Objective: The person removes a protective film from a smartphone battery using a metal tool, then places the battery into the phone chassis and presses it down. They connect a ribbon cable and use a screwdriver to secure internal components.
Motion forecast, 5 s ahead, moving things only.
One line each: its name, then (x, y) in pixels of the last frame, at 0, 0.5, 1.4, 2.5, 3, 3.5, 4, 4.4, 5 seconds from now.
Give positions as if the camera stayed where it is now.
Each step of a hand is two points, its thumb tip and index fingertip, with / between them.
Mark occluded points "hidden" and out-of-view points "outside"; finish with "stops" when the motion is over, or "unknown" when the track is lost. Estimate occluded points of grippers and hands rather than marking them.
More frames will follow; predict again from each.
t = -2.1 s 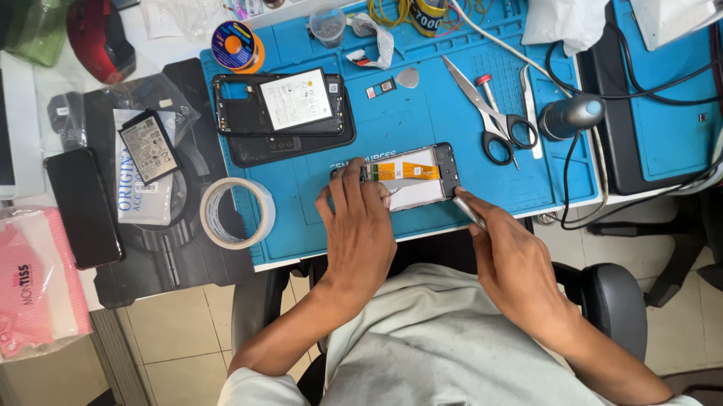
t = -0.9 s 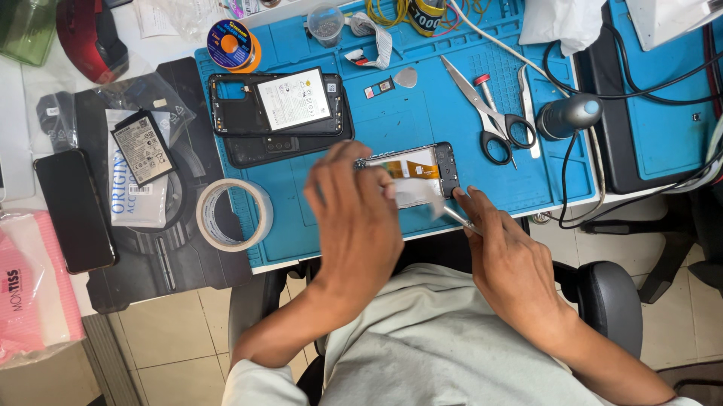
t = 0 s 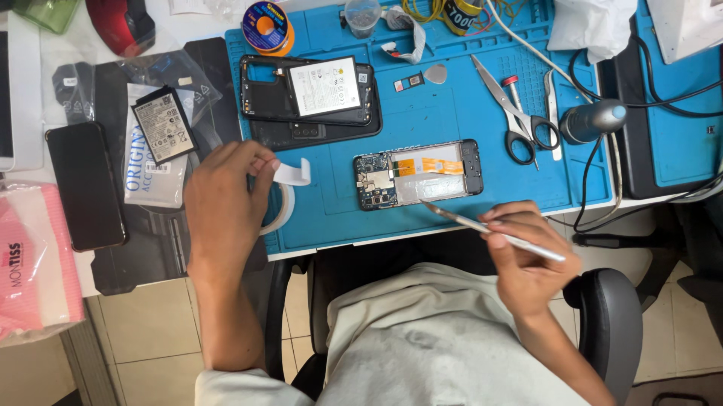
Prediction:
silver metal craft knife: (494, 231) (448, 225) (442, 221) (440, 217) (442, 217) (442, 219) (441, 219) (442, 219) (448, 219)
left hand: (278, 165)/(269, 164) (395, 190)/(393, 156) (423, 167)/(413, 142) (422, 161)/(420, 135) (422, 163)/(419, 135) (423, 162)/(418, 136) (417, 162)/(417, 135) (423, 156)/(424, 126) (400, 169)/(404, 163)
right hand: (489, 231)/(493, 221) (443, 222)/(449, 219) (438, 220)/(442, 216) (437, 221)/(439, 211) (438, 222)/(441, 212) (437, 224)/(442, 213) (434, 223)/(441, 214) (439, 221)/(444, 213) (445, 219)/(451, 212)

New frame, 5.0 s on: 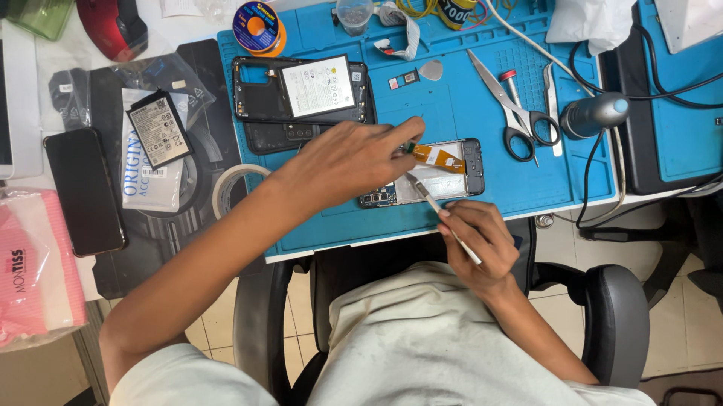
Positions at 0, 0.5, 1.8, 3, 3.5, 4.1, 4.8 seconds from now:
left hand: (391, 166)/(396, 160) (396, 164)/(407, 134) (387, 167)/(373, 167) (385, 166)/(378, 166) stops

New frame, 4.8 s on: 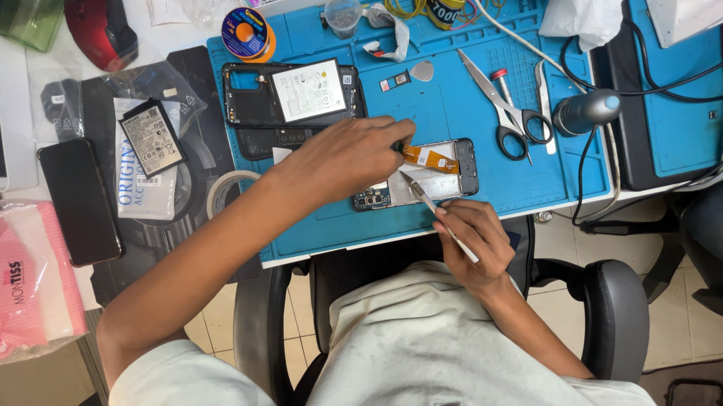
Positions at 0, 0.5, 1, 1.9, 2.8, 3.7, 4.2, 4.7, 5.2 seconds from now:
opened smartphone chassis with orange ribbon cable: (413, 175) (413, 175) (413, 175) (415, 172) (405, 187) stops
silver metal craft knife: (438, 217) (442, 221) (437, 218) (435, 219) (483, 224) (427, 112) (433, 108) (453, 124) (473, 139)
roll of white double-sided tape: (243, 208) (243, 208) (243, 208) (243, 208) (243, 208) hidden hidden (359, 65) hidden
left hand: (380, 166)/(374, 166) (391, 158)/(391, 153) (392, 150)/(393, 143) (407, 136)/(398, 131) (299, 118)/(293, 108) unknown
right hand: (435, 216)/(441, 208) (440, 218)/(445, 214) (433, 219)/(438, 212) (423, 231)/(431, 215) (461, 233)/(475, 218) (424, 156)/(423, 119) (430, 152)/(421, 113) (441, 153)/(436, 133) unknown

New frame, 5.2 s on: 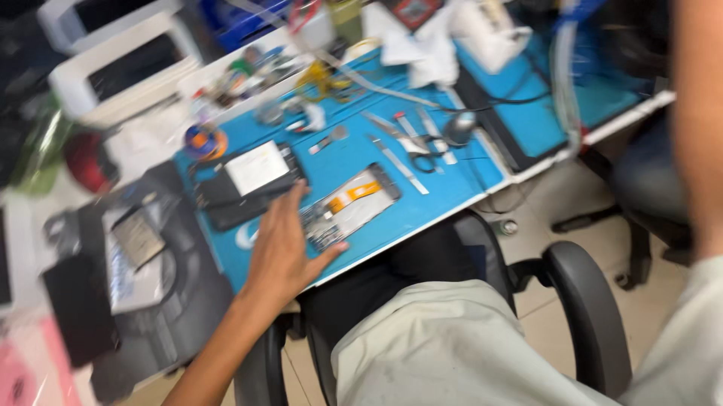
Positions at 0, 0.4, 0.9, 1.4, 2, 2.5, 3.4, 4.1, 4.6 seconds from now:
white-labelled phone battery: (256, 168) (256, 168) (256, 168) (256, 168) (260, 166) (321, 187) (355, 199) stops
long white tape backing strip: hidden (269, 229) (272, 240) (261, 253) stops
left hand: (346, 243)/(300, 178) (349, 251)/(313, 185) (292, 246)/(280, 218) (244, 203)/(218, 176) (279, 192)/(255, 131) (342, 224)/(318, 151) (372, 236)/(356, 167) stops

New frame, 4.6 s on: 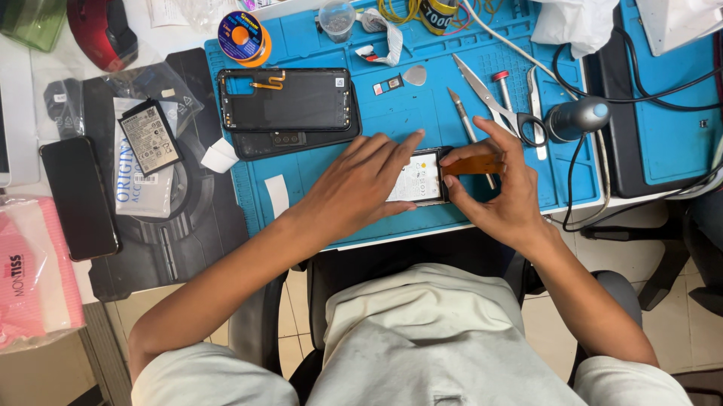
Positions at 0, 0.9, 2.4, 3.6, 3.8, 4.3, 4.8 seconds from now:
left hand: (410, 214)/(416, 131) (377, 220)/(378, 199) (397, 219)/(396, 186) (391, 226)/(399, 205) (386, 222)/(383, 203) (372, 215)/(364, 193) (373, 213)/(363, 182)
right hand: (449, 178)/(478, 118) (432, 186)/(434, 131) (432, 206)/(437, 118) (433, 219)/(447, 139) (427, 224)/(425, 196) (425, 222)/(421, 196) (396, 191)/(391, 170)

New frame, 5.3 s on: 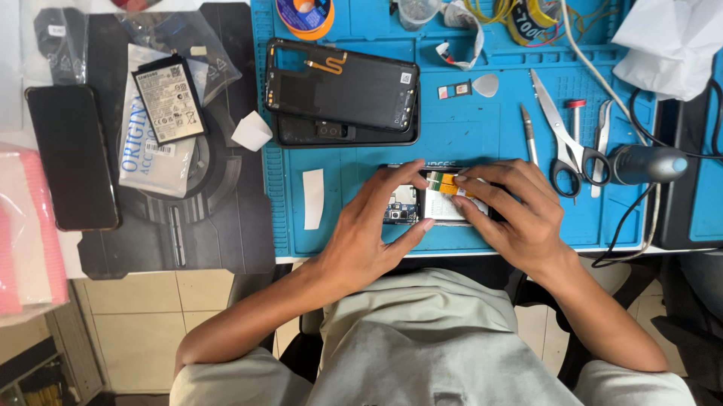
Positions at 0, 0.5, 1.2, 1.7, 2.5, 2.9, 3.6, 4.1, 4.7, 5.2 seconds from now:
left hand: (429, 226)/(418, 162) (375, 212)/(396, 177) (388, 214)/(405, 183) (389, 214)/(402, 188) (400, 209)/(402, 193) (409, 214)/(407, 187) (417, 229)/(404, 189) (420, 237)/(404, 198) (415, 221)/(405, 197) (414, 220)/(403, 194)
right hand: (455, 199)/(463, 184) (442, 207)/(440, 187) (443, 203)/(440, 186) (446, 204)/(440, 187) (445, 206)/(436, 187) (446, 212)/(440, 192) (447, 210)/(439, 187) (446, 210)/(440, 190) (451, 216)/(431, 191) (448, 206)/(453, 187)

